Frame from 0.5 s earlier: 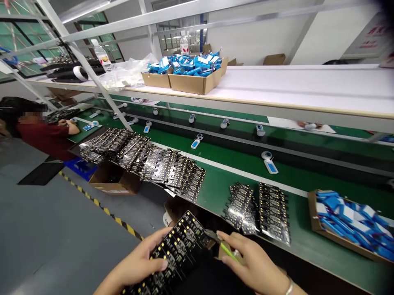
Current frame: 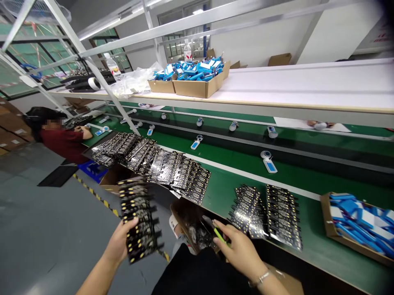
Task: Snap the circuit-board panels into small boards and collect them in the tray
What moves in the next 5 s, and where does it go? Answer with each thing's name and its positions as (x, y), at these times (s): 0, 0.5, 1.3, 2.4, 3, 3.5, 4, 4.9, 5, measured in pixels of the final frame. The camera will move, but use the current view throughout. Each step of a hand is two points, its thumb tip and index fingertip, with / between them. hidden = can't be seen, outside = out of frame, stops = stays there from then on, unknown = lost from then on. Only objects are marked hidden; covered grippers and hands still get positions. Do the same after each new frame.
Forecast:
green-handled cutting pliers: (215, 232) (219, 220) (221, 236) (249, 262) (272, 272) (253, 240) (254, 254) (220, 228) (218, 230)
black circuit-board panel: (139, 220) (171, 227) (173, 216) (193, 179) hidden hidden hidden hidden hidden
black circuit-board panel: (245, 208) (245, 208) (245, 208) (245, 208) (243, 201) (214, 245) (212, 255) (182, 238) (180, 237)
left hand: (144, 218)/(146, 214) (184, 225)/(193, 254) (189, 221)/(192, 246) (202, 180)/(199, 174) (238, 207)/(231, 195) (208, 229)/(201, 236) (206, 235)/(200, 243) (175, 224)/(170, 233) (174, 223)/(169, 232)
right hand: (218, 237)/(214, 220) (219, 229)/(219, 209) (217, 250)/(217, 225) (252, 272)/(250, 256) (273, 281)/(273, 262) (258, 254)/(255, 229) (258, 266)/(253, 241) (221, 236)/(217, 218) (220, 233)/(216, 215)

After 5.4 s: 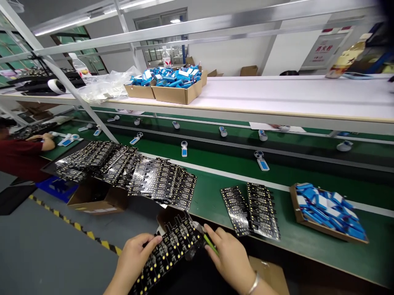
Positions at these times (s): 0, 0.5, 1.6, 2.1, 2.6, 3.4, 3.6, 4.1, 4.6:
green-handled cutting pliers: (206, 238) (213, 244) (207, 222) (206, 229) (215, 241) (234, 243) (241, 243) (262, 245) (238, 241)
black circuit-board panel: (166, 254) (166, 254) hidden (154, 229) (154, 204) hidden hidden hidden hidden
black circuit-board panel: (235, 211) (235, 211) (235, 211) (235, 211) (235, 211) (235, 211) (236, 207) (214, 238) (194, 256)
right hand: (211, 245)/(205, 225) (219, 251)/(211, 232) (206, 224)/(207, 206) (202, 238)/(199, 218) (218, 246)/(215, 230) unknown

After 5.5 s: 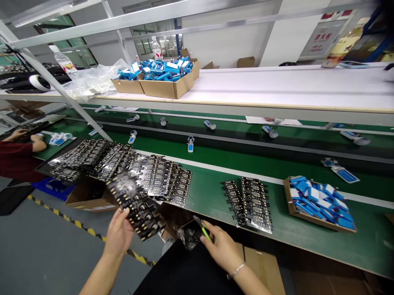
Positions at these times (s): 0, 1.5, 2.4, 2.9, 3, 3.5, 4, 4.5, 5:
green-handled cutting pliers: (203, 229) (204, 234) (238, 270) (254, 277) (252, 261) (228, 230) (214, 226) (204, 235) (195, 231)
black circuit-board panel: (135, 206) (141, 219) hidden hidden hidden hidden hidden hidden hidden
black circuit-board panel: (233, 202) (233, 202) (233, 202) (222, 186) (213, 188) (192, 239) (175, 244) (161, 249) (149, 255)
left hand: (135, 209)/(136, 206) (151, 216)/(150, 215) (223, 193)/(221, 192) (220, 183)/(218, 184) (210, 181)/(210, 183) (197, 218)/(190, 226) (183, 222)/(171, 231) (166, 219)/(155, 230) (155, 225)/(143, 238)
right hand: (205, 236)/(203, 220) (207, 240)/(204, 223) (245, 282)/(237, 259) (258, 290)/(250, 264) (255, 271)/(251, 251) (229, 237)/(226, 215) (214, 234)/(209, 213) (208, 240)/(202, 221) (196, 237)/(192, 217)

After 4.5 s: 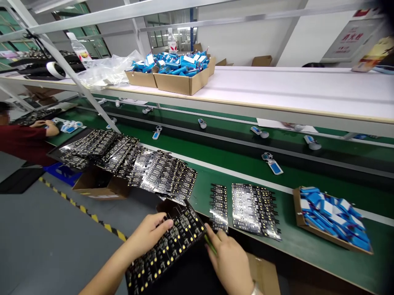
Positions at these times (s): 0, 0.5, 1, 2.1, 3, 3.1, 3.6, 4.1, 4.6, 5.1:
green-handled cutting pliers: (208, 239) (201, 235) (207, 237) (208, 243) (202, 220) (204, 220) (202, 220) (211, 224) (209, 232) (206, 232)
black circuit-board panel: (166, 250) (152, 255) (153, 258) (144, 260) (158, 254) (154, 244) (159, 218) (166, 225) (158, 223) (148, 217)
left hand: (171, 220)/(160, 230) (161, 225)/(148, 237) (161, 229)/(148, 241) (153, 228)/(142, 240) (163, 230)/(157, 240) (158, 227)/(156, 231) (165, 225)/(162, 224) (172, 231)/(172, 230) (167, 231)/(165, 232) (159, 220)/(160, 222)
right hand: (212, 245)/(207, 225) (202, 242)/(198, 220) (205, 245)/(203, 221) (210, 247)/(206, 229) (192, 230)/(196, 220) (196, 228)/(200, 220) (198, 226)/(200, 212) (207, 226)/(211, 208) (204, 236)/(204, 218) (207, 234)/(207, 218)

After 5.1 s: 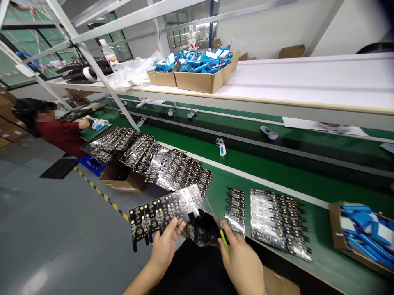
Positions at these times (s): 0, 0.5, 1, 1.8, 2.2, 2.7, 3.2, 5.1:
green-handled cutting pliers: (223, 237) (238, 256) (250, 275) (258, 258) (239, 260) (238, 269) (218, 236) (246, 266)
black circuit-board panel: (166, 214) (156, 164) hidden hidden hidden hidden hidden hidden
black circuit-board panel: (235, 211) (235, 211) (238, 212) (220, 272) (189, 286) (174, 277) (151, 222) (168, 164)
left hand: (177, 218)/(176, 220) (154, 161)/(149, 154) (231, 206)/(226, 206) (197, 256)/(208, 235) (175, 273)/(187, 246) (169, 266)/(178, 237) (148, 218)/(148, 211) (166, 159)/(160, 153)
right hand: (224, 239)/(224, 222) (239, 262)/(236, 246) (255, 289)/(250, 269) (258, 268)/(260, 239) (239, 267)/(236, 239) (238, 275)/(230, 249) (219, 242)/(219, 226) (251, 273)/(246, 253)

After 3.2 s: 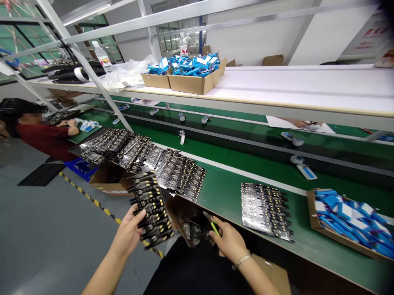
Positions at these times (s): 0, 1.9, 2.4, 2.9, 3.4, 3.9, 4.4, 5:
green-handled cutting pliers: (212, 225) (238, 249) (266, 232) (288, 219) (263, 221) (237, 224) (218, 234) (205, 245)
black circuit-board panel: (151, 209) (163, 161) hidden hidden hidden hidden hidden hidden
black circuit-board panel: hidden hidden (248, 203) (244, 202) (212, 200) (199, 237) (171, 254) (150, 268)
stack of black circuit-board panels: (266, 211) (266, 211) (266, 211) (264, 207) (241, 205) stops
left hand: (147, 210)/(146, 204) (161, 157)/(156, 152) (242, 201)/(239, 200) (247, 201)/(244, 201) (211, 201)/(207, 193) (189, 240)/(199, 216) (167, 257)/(178, 235) (148, 269)/(159, 245)
right hand: (213, 230)/(213, 216) (242, 254)/(237, 238) unknown

